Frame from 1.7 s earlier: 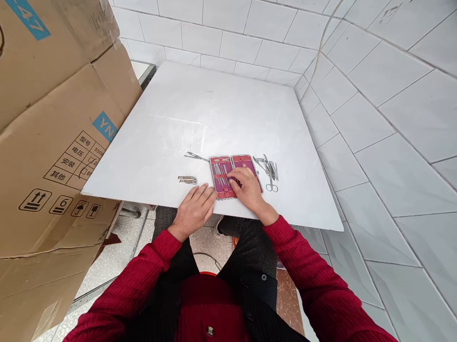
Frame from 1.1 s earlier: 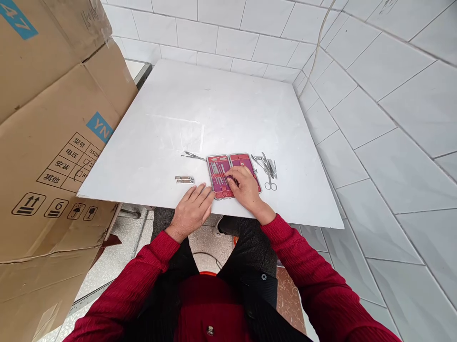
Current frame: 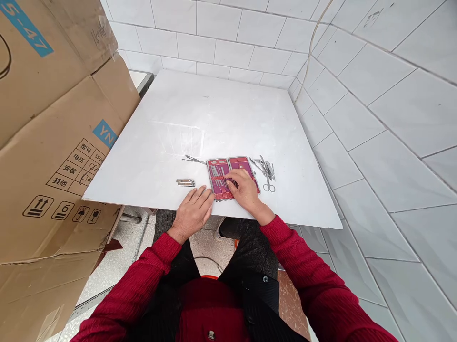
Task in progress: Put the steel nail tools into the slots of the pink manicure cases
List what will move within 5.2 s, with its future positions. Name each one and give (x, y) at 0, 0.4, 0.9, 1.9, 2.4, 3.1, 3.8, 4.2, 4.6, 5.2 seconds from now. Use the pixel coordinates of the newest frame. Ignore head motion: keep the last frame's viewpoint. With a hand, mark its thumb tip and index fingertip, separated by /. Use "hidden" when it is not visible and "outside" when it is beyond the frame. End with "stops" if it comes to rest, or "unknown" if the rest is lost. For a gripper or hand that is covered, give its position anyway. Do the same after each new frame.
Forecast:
flat steel cuticle tool: (191, 158) (191, 158) (191, 158) (189, 158) (198, 154) (227, 163) (225, 168) (225, 171) (224, 172) hidden
right hand: (229, 181)/(223, 179) (235, 172)/(229, 169) (204, 167)/(199, 167) (194, 162)/(195, 165) (199, 157)/(202, 157) (225, 162)/(224, 151) (226, 161)/(221, 161) (227, 163)/(221, 165) (224, 163)/(218, 164) (201, 160)/(200, 163)

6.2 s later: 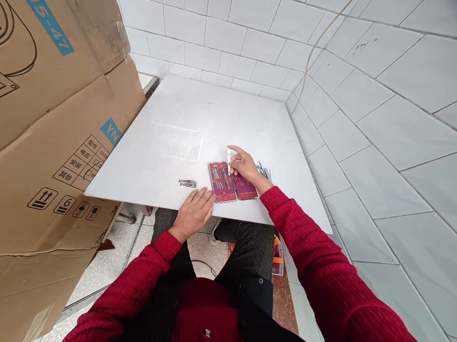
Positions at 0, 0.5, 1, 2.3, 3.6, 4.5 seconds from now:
long steel cuticle pusher: (229, 161) (228, 163) (230, 169) (226, 176) hidden (230, 175)
straight steel nail clipper: (188, 185) (188, 185) (188, 185) (188, 185) (190, 185) (230, 194)
right hand: (229, 165)/(226, 148) (230, 166)/(227, 151) (230, 167)/(225, 154) (226, 168)/(220, 167) (195, 186)/(194, 184) (238, 197)/(236, 197)

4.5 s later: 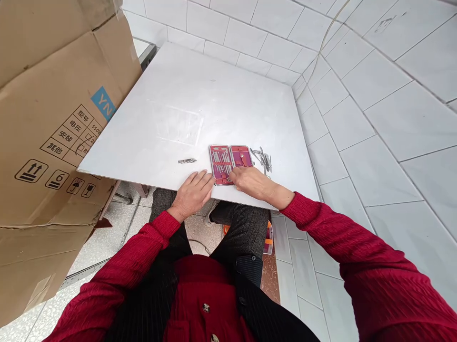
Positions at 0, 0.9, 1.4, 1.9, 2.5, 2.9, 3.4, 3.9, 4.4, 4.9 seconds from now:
straight steel nail clipper: (229, 177) (225, 180) (225, 181) (225, 181) (226, 182) hidden hidden hidden hidden (222, 183)
slanted steel nail clipper: (188, 161) (188, 161) (188, 161) (188, 161) (188, 161) (185, 161) (185, 163) (186, 163) (183, 164) (213, 159)
right hand: (237, 180)/(235, 181) (225, 180)/(224, 182) (231, 179)/(230, 182) (231, 180)/(229, 181) (233, 174)/(226, 175) (193, 160)/(193, 162) (190, 165)/(189, 164) (191, 165)/(189, 165) (188, 166)/(189, 165) (219, 162)/(216, 160)

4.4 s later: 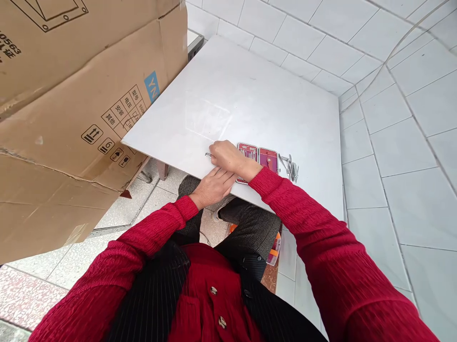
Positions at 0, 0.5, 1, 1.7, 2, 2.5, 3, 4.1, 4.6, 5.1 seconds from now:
slanted steel nail clipper: (209, 154) (239, 155) (250, 171) (251, 171) (249, 173) (246, 174) (244, 175) (246, 171) stops
left hand: (231, 185)/(237, 176) (230, 185)/(238, 175) (230, 184)/(239, 175) (230, 184)/(240, 175) (230, 184)/(239, 175) (230, 185)/(239, 176) (234, 183)/(240, 173) (241, 176)/(244, 168) (240, 141)/(237, 137) (245, 134)/(242, 138)
right hand: (214, 156)/(215, 156) (245, 159)/(243, 156) (256, 175)/(254, 175) (257, 175)/(256, 175) (256, 173)/(254, 175) (251, 174)/(250, 175) (248, 175)/(241, 171) (251, 176)/(250, 168) (293, 176)/(291, 170) (304, 168)/(299, 166)

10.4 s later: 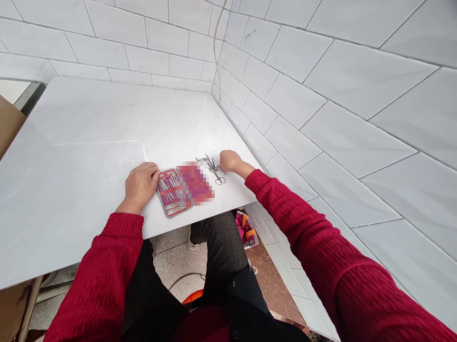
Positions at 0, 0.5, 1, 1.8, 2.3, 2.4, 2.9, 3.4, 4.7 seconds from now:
flat steel nail file: (218, 166) (224, 166) (209, 158) (199, 172) (199, 174) (199, 176) (200, 180) hidden (200, 182)
thin steel nail pick: hidden hidden hidden (229, 166) (229, 166) (229, 166) (229, 166) hidden (202, 175)
right hand: (224, 170)/(221, 170) (226, 167)/(227, 169) (206, 160)/(211, 158) (197, 170)/(196, 165) (197, 169)/(194, 168) (197, 169)/(195, 169) (197, 172)/(199, 178) (218, 164)/(218, 167) (199, 173)/(196, 165)

